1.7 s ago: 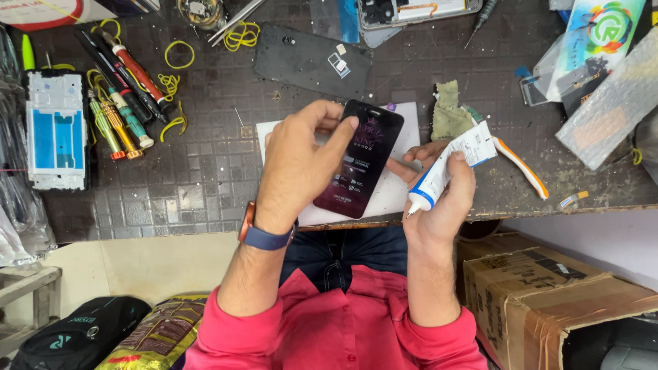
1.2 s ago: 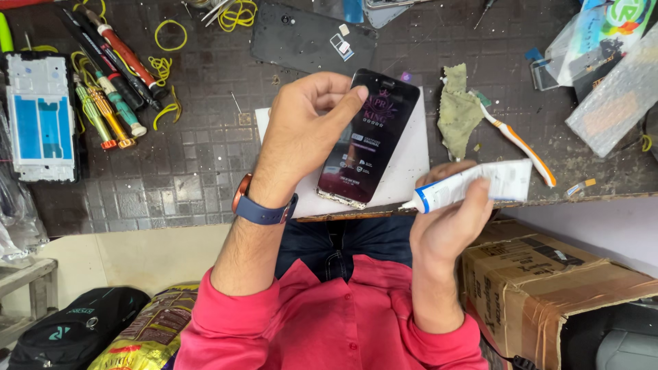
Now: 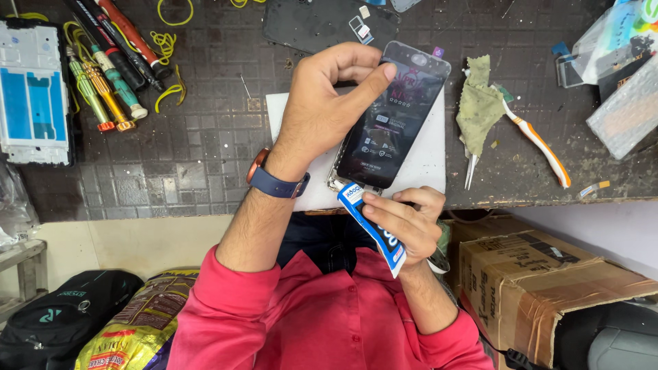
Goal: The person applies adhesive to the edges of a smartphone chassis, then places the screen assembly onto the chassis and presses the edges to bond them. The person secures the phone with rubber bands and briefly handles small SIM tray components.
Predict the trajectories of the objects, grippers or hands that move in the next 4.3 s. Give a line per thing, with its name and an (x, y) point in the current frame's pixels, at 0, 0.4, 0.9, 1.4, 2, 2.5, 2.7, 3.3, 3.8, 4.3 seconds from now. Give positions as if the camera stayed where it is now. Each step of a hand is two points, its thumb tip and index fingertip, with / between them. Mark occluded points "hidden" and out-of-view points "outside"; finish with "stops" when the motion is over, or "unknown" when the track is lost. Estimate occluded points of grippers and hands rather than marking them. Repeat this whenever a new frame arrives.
right hand: (357, 222)/(365, 206) (356, 212)/(362, 200) (355, 213)/(361, 199) (355, 214)/(358, 203) (353, 215)/(362, 204) (354, 221)/(363, 206) (354, 216)/(364, 205) (370, 205)/(369, 205) (377, 199)/(373, 199) (381, 201)/(380, 200)

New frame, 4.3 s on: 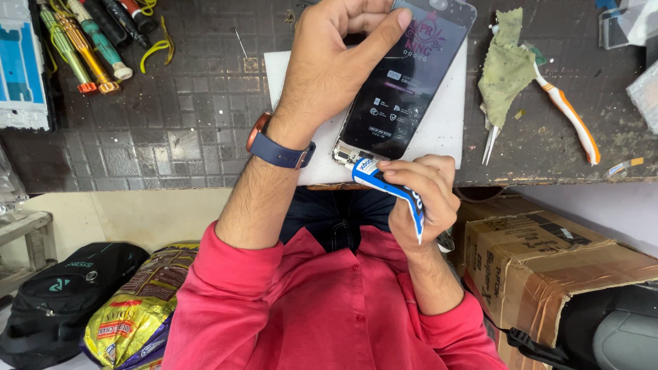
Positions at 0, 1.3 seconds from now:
white and blue adhesive tube: (393, 190) (407, 193)
left hand: (406, 16)/(401, 16) (401, 24)/(392, 30)
right hand: (391, 172)/(390, 171) (407, 174)/(407, 173)

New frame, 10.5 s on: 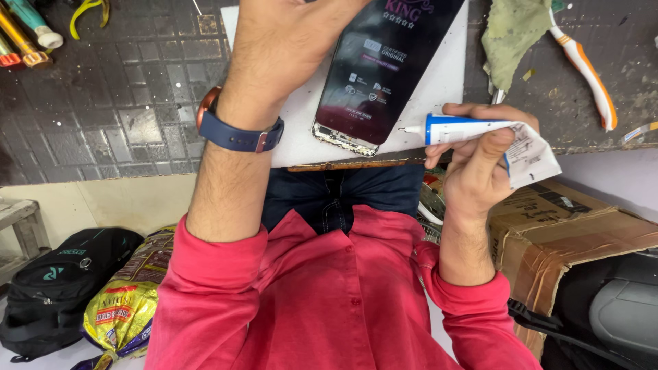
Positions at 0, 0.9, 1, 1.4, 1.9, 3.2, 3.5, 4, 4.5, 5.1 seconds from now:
black smartphone screen assembly with purple print: (386, 49) (393, 45) (396, 50) (408, 66) (391, 65) (393, 95) (394, 96) (392, 85) (401, 81) (398, 80)
white and blue adhesive tube: (485, 139) (513, 117) (514, 114) (517, 110) outside outside outside outside outside outside
left hand: outside (370, 8)/outside (368, 30)/(365, 10) (364, 75)/(367, 33) (356, 86)/(362, 37) (335, 118)/(358, 68) (334, 117)/(358, 68) (336, 106)/(355, 58) (337, 100)/(363, 52) (332, 98)/(357, 52)
right hand: (507, 136)/(485, 116) (528, 110)/(498, 99) (528, 106)/(499, 97) (523, 101)/(503, 90) outside outside outside outside outside outside

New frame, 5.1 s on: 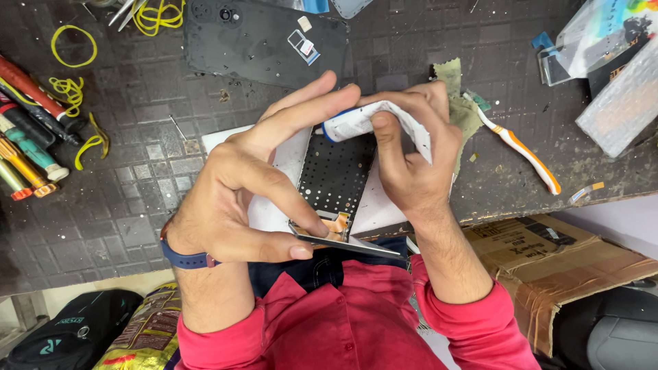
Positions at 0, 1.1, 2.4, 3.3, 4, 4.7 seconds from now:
black smartphone screen assembly with purple print: (347, 245) (346, 250) (350, 251) (355, 236) (353, 218) (350, 222)
white and blue adhesive tube: (378, 118) (385, 118) (389, 117) (513, 109) (484, 184) (444, 199)
left hand: (296, 261)/(312, 228) (303, 265)/(316, 233) (306, 266)/(317, 233) (315, 240)/(322, 214) (327, 193)/(328, 183) (323, 195)/(325, 176)
right hand: (368, 112)/(368, 105) (379, 110)/(378, 102) (382, 110)/(377, 100) (514, 119)/(522, 88) (478, 188)/(486, 160) (444, 198)/(447, 177)

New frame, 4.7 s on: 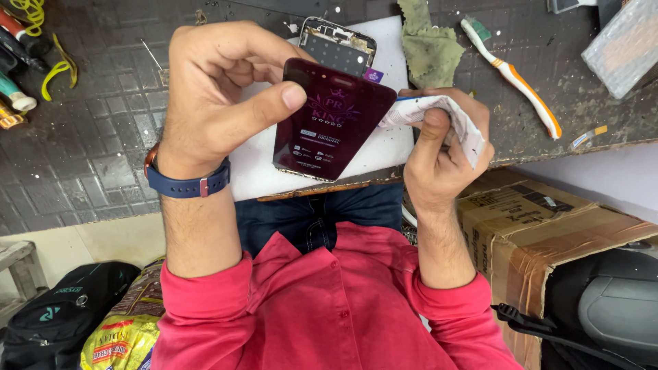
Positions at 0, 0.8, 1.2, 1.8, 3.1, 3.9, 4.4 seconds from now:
white and blue adhesive tube: (434, 113) (426, 117) (420, 122) (417, 129) (458, 99) (548, 48) hidden
left hand: (299, 88)/(300, 66) (299, 93)/(305, 72) (298, 98)/(306, 74) (301, 101)/(304, 84) (307, 98)/(302, 89) (309, 88)/(297, 84) (318, 79)/(316, 71)
right hand: (433, 108)/(438, 92) (430, 112)/(436, 96) (427, 116)/(431, 101) (427, 119)/(425, 107) (455, 101)/(469, 76) (575, 47)/(559, 52) (433, 100)/(453, 61)

